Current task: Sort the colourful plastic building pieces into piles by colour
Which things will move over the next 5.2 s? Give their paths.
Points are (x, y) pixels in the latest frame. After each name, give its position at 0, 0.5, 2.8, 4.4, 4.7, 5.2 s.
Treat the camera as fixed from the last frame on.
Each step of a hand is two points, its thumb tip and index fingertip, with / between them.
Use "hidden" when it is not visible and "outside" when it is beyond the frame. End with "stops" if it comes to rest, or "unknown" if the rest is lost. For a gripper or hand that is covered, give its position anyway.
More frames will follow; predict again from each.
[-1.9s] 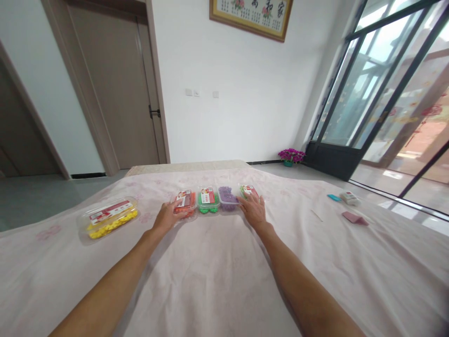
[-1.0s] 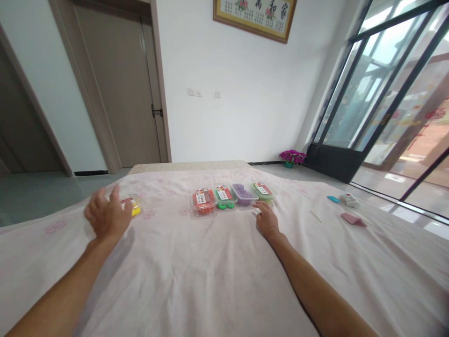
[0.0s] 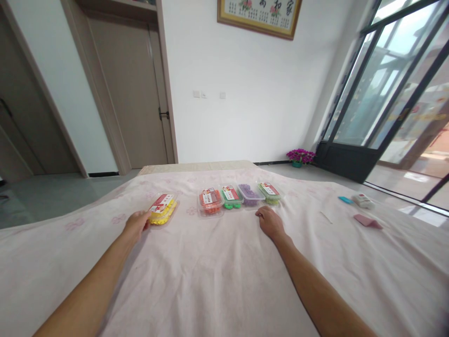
clear box of yellow pieces: (162, 210) (186, 204) (190, 204) stops
left hand: (155, 211)/(152, 212) (183, 208)/(180, 209) (177, 228)/(171, 216) (88, 284)/(88, 269) stops
right hand: (262, 216)/(256, 216) (262, 216)/(256, 216) (255, 214)/(252, 201) (244, 233)/(242, 229) stops

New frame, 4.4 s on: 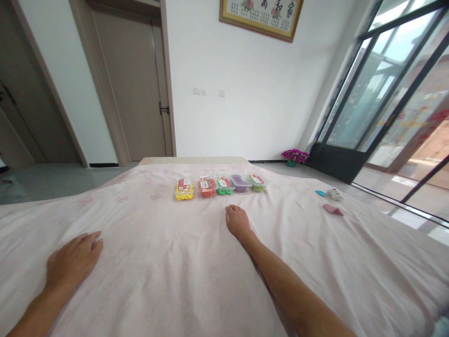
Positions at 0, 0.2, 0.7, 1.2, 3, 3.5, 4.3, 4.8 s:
clear box for orange pieces: (206, 186) (206, 186) (206, 186) (206, 186) (206, 186) (206, 186) (186, 213) (180, 222)
orange building pieces: (206, 191) (206, 191) (206, 191) (206, 191) (206, 191) (206, 191) (187, 215) (182, 226)
right hand: (228, 213)/(227, 211) (229, 213)/(227, 211) (229, 213)/(227, 212) (228, 213)/(226, 210) (226, 215)/(223, 211) (216, 194)/(213, 188) (179, 223)/(183, 223) (203, 197)/(198, 199)

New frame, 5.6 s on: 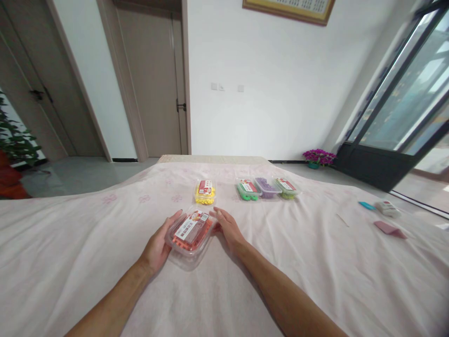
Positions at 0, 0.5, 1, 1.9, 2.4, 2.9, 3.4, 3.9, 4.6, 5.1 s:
clear box for orange pieces: (191, 236) (191, 226) (198, 220) (199, 221) (197, 221) (193, 223) (195, 224) (199, 223) (200, 228) (200, 237)
orange building pieces: (192, 238) (190, 229) (199, 219) (200, 221) (198, 221) (193, 225) (195, 226) (200, 228) stops
left hand: (172, 216)/(182, 212) (166, 218)/(179, 209) (188, 230)/(184, 216) (196, 231)/(189, 214) (200, 237)/(200, 225) (188, 224)/(176, 206) (189, 222)/(176, 207) (192, 216)/(190, 204) (190, 218)/(187, 207) (188, 219)/(188, 208)
right hand: (217, 211)/(212, 208) (186, 249)/(188, 223) (188, 242)/(184, 224) (196, 238)/(200, 239) (200, 230)/(201, 232) (197, 233)/(198, 236) (197, 236)/(196, 217) (208, 226)/(202, 211) (215, 218)/(206, 212) (225, 208)/(221, 211)

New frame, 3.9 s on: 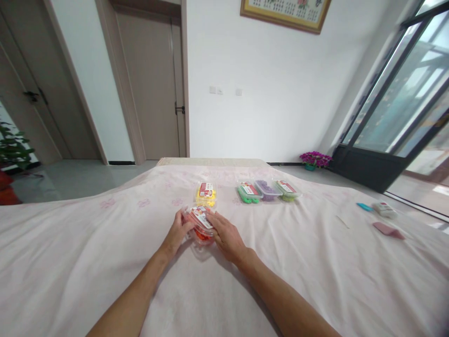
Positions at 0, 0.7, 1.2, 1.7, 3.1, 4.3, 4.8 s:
clear box for orange pieces: (201, 227) (202, 232) (202, 242) (180, 220) (188, 221) hidden (43, 223)
orange building pieces: (202, 232) (204, 232) (202, 235) (181, 216) (206, 253) stops
left hand: (194, 220)/(191, 208) (192, 222)/(188, 211) (190, 223)/(189, 212) (172, 208)/(170, 191) (170, 209)/(161, 206) unknown
right hand: (211, 230)/(204, 215) (217, 222)/(208, 215) (227, 212)/(222, 215) (231, 210)/(227, 214) (211, 213)/(209, 207) (228, 220)/(222, 218) (229, 217)/(224, 216)

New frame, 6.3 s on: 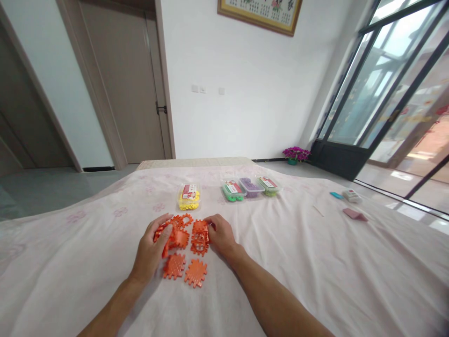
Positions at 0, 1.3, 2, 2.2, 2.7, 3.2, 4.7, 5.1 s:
clear box of purple pieces: (250, 187) (250, 187) (250, 187) (248, 185) (250, 192) (227, 213) (171, 232) (172, 236)
left hand: (169, 225)/(170, 218) (176, 241)/(181, 217) (197, 253)/(196, 234) (197, 253)/(196, 234) (197, 253)/(196, 234) (189, 247)/(195, 233) (163, 228)/(161, 219) (163, 228)/(163, 221)
right hand: (211, 227)/(204, 223) (202, 228)/(197, 223) (249, 194)/(246, 187) (251, 193)/(247, 190) (253, 194)/(252, 195) (216, 223)/(216, 227) (199, 228)/(194, 218) (196, 236)/(192, 226)

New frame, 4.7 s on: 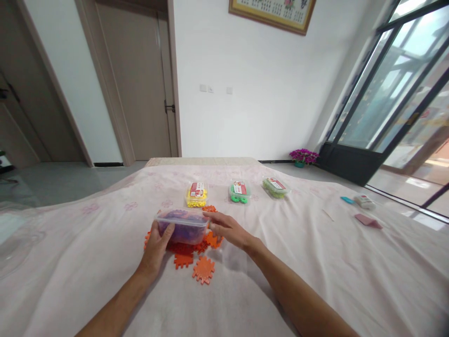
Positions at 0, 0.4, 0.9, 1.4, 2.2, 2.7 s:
left hand: (173, 223)/(171, 215) (174, 224)/(172, 217) (171, 231)/(177, 217) (180, 226)/(177, 215) (183, 230)/(170, 216) (177, 223)/(168, 208)
right hand: (209, 226)/(203, 215) (206, 233)/(201, 223) (214, 234)/(205, 219) (210, 237)/(204, 239) (208, 233)/(198, 224) (200, 236)/(195, 235)

